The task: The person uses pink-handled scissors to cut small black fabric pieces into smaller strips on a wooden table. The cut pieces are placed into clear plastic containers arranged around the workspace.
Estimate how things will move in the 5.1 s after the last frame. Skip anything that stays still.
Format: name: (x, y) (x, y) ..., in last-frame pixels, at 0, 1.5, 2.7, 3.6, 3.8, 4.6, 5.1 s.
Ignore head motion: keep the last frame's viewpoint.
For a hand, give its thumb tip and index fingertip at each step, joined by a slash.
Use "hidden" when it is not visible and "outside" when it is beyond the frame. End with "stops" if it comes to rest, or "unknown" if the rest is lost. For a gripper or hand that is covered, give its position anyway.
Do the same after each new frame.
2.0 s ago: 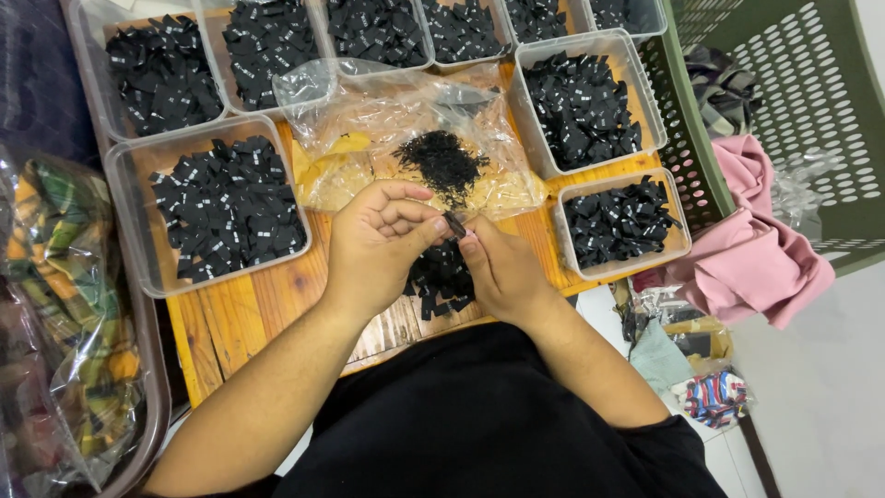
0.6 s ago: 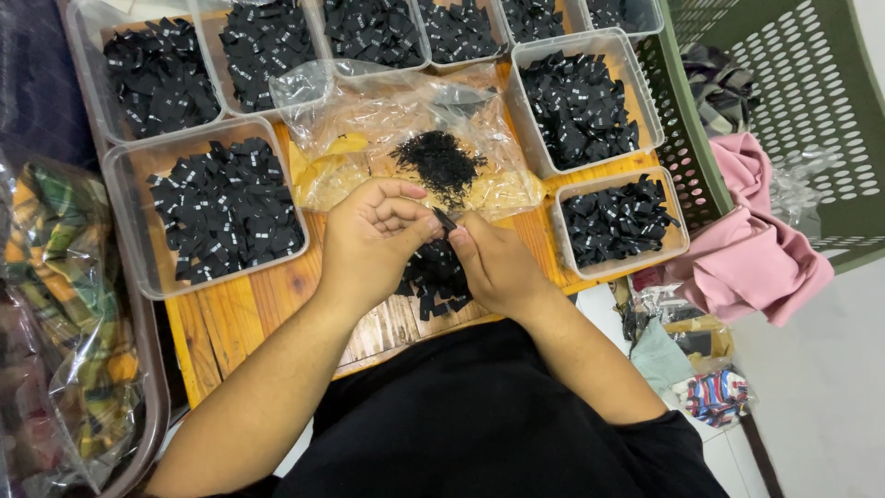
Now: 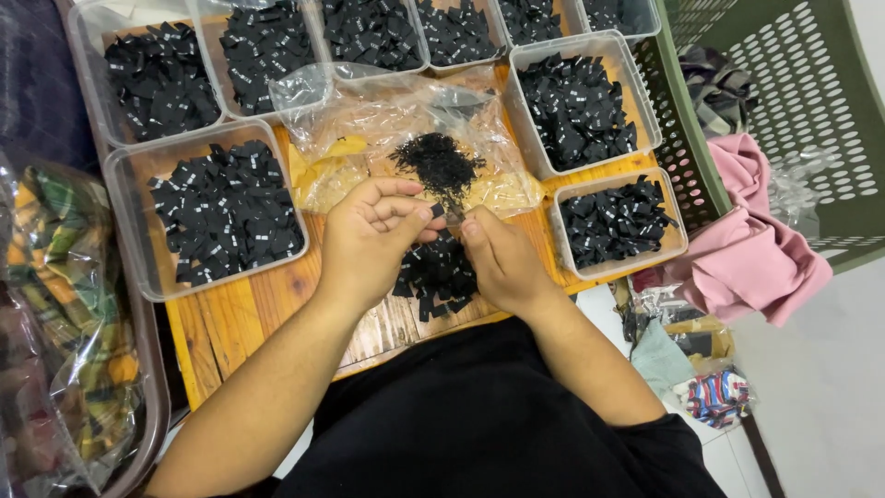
pink-handled thread scissors: (463, 227) (460, 227) (503, 273) stops
left hand: (427, 211)/(420, 188) (434, 217)/(419, 190) (420, 227)/(424, 194) (382, 2)/outside (449, 111)/(464, 96) (416, 256)/(418, 266) (427, 253)/(427, 256)
right hand: (471, 221)/(461, 242) (466, 225)/(457, 238) (516, 275)/(492, 290) (519, 280)/(499, 289) stops

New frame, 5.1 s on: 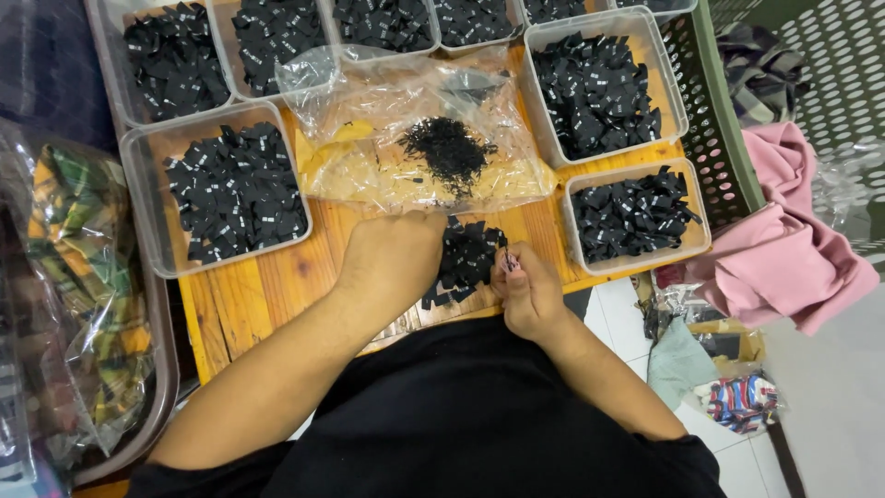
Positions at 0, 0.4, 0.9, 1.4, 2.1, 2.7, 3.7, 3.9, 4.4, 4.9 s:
pink-handled thread scissors: (510, 261) (506, 260) (506, 260) (504, 252) (474, 232) (471, 232) (471, 229) (467, 226) (459, 216) (454, 210)
small black fabric label: hidden hidden (449, 229) (456, 216) (449, 210) (447, 211) (448, 208) (447, 206) (439, 197) (433, 193)
left hand: (429, 238)/(429, 241) (437, 226)/(439, 228) (440, 231)/(444, 225) (448, 216)/(456, 201) (439, 211)/(448, 204) (441, 211)/(448, 203) (436, 208)/(443, 201) (437, 207)/(444, 200) (430, 197)/(435, 190) (425, 191)/(431, 187)
right hand: (519, 272)/(496, 277) (515, 270)/(495, 278) (513, 265)/(493, 277) (510, 260)/(493, 271) (474, 237)/(473, 240) (473, 234)/(468, 242) (472, 228)/(463, 239) (467, 224)/(462, 232) (455, 214)/(451, 221) (451, 209)/(450, 222)

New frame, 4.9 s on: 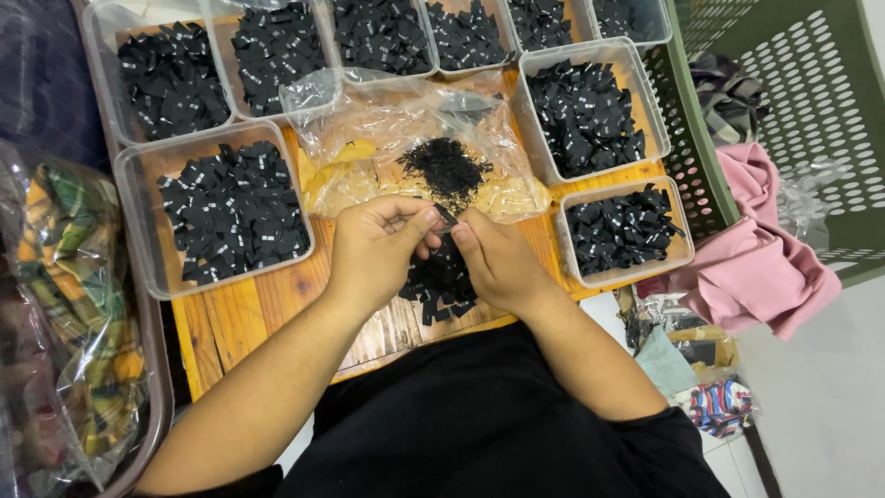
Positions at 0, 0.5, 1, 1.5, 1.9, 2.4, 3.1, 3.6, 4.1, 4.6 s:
pink-handled thread scissors: (459, 228) (461, 224) (458, 225) (472, 216) (482, 216) (479, 216) (487, 218) stops
small black fabric label: (440, 213) (436, 208) (437, 210) (437, 206) (430, 201) (429, 199) (425, 207) (424, 207) (436, 205) (432, 206)
left hand: (432, 211)/(437, 207) (430, 205)/(436, 203) (433, 211)/(439, 208) (430, 209)/(441, 202) (424, 205)/(433, 194) (422, 202)/(429, 188) (431, 222)/(423, 186) (434, 216)/(417, 198) (431, 211)/(435, 197) (435, 217)/(421, 185)
right hand: (457, 227)/(454, 240) (464, 220)/(459, 237) (460, 224)/(458, 237) (481, 211)/(467, 236) (463, 216)/(477, 195) (465, 215)/(465, 173) (466, 218)/(475, 183) (473, 215)/(483, 189) (475, 220)/(483, 198) (492, 213)/(472, 207)

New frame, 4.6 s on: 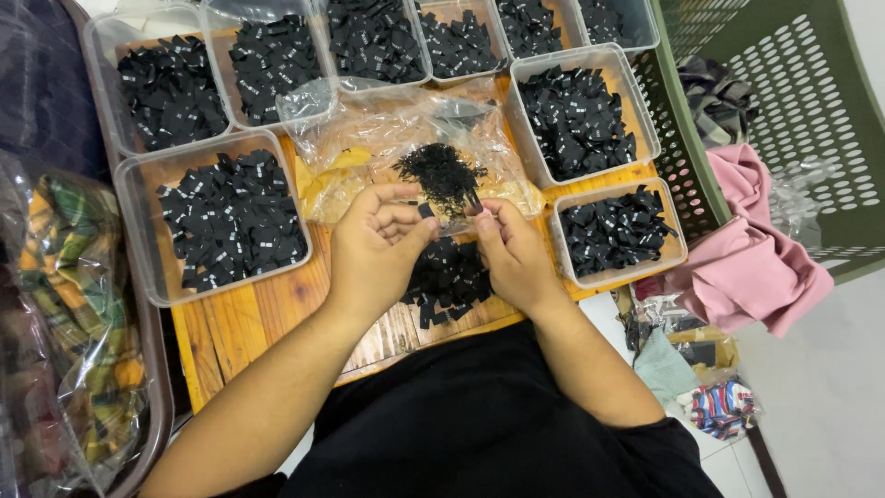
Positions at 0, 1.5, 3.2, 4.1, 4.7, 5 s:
pink-handled thread scissors: (480, 216) (466, 233) (458, 239) (454, 237) stops
small black fabric label: (426, 210) (433, 213) (441, 220) (437, 218) stops
left hand: (429, 221)/(415, 189) (429, 215)/(436, 208) (435, 220)/(439, 214) stops
right hand: (485, 216)/(466, 211) (473, 238)/(450, 249) (458, 235)/(449, 249) (455, 235)/(451, 248) stops

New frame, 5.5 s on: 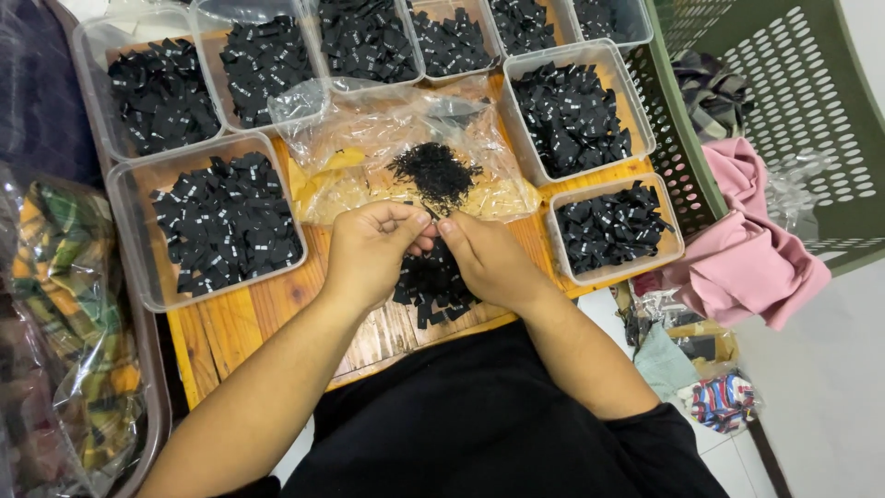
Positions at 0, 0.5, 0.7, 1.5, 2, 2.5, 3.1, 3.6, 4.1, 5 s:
pink-handled thread scissors: (444, 225) (478, 225) (472, 231) (453, 233) (453, 233) (453, 234) (455, 225) (451, 232) stops
right hand: (444, 221)/(450, 245) (487, 225)/(475, 253) (476, 231)/(469, 247) (452, 234)/(451, 240) (451, 235)/(450, 242) (452, 234)/(453, 246) (459, 220)/(457, 240) (453, 229)/(451, 245) stops

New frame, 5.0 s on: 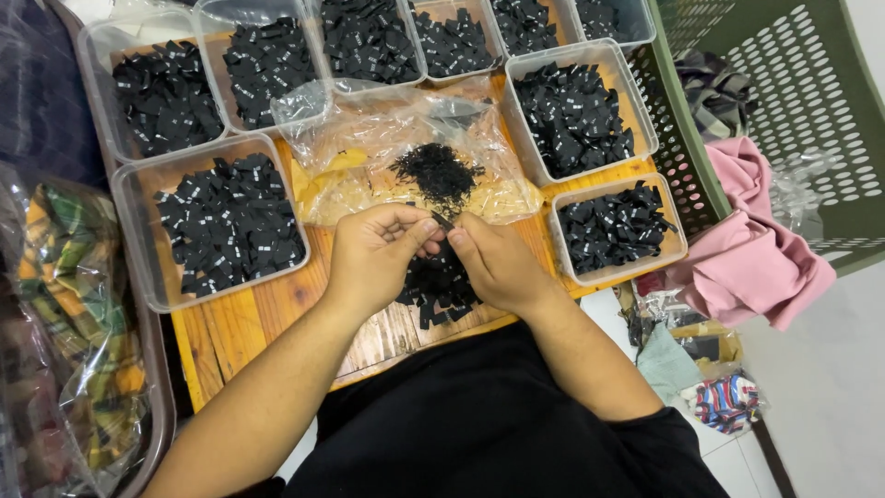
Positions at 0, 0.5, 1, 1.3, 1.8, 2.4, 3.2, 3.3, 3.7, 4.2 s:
pink-handled thread scissors: (454, 232) (486, 238) (526, 266) (525, 269) (525, 267) (527, 267) (517, 278) (516, 278) (514, 283) (500, 282)
small black fabric label: (436, 219) (433, 223) (392, 190) (344, 81) (355, 29) hidden hidden hidden hidden hidden
small black fabric label: hidden hidden hidden hidden hidden hidden (402, 260) (403, 260) (415, 262) (465, 286)
left hand: (432, 224)/(437, 221) (420, 220)/(440, 210) (388, 194)/(393, 175) (337, 96)/(328, 57) (359, 37)/(359, 20) (418, 132)/(425, 117) (400, 273)/(397, 260) (401, 272)/(401, 262) (409, 271)/(410, 264) (454, 280)/(466, 280)
right hand: (457, 231)/(456, 247) (494, 239)/(477, 260) (514, 264)/(489, 262) (517, 269)/(508, 292) (519, 268)/(494, 273) (544, 262)/(500, 270) (532, 269)/(489, 269) (517, 273)/(487, 271) (492, 289)/(481, 277) (477, 283)/(469, 287)

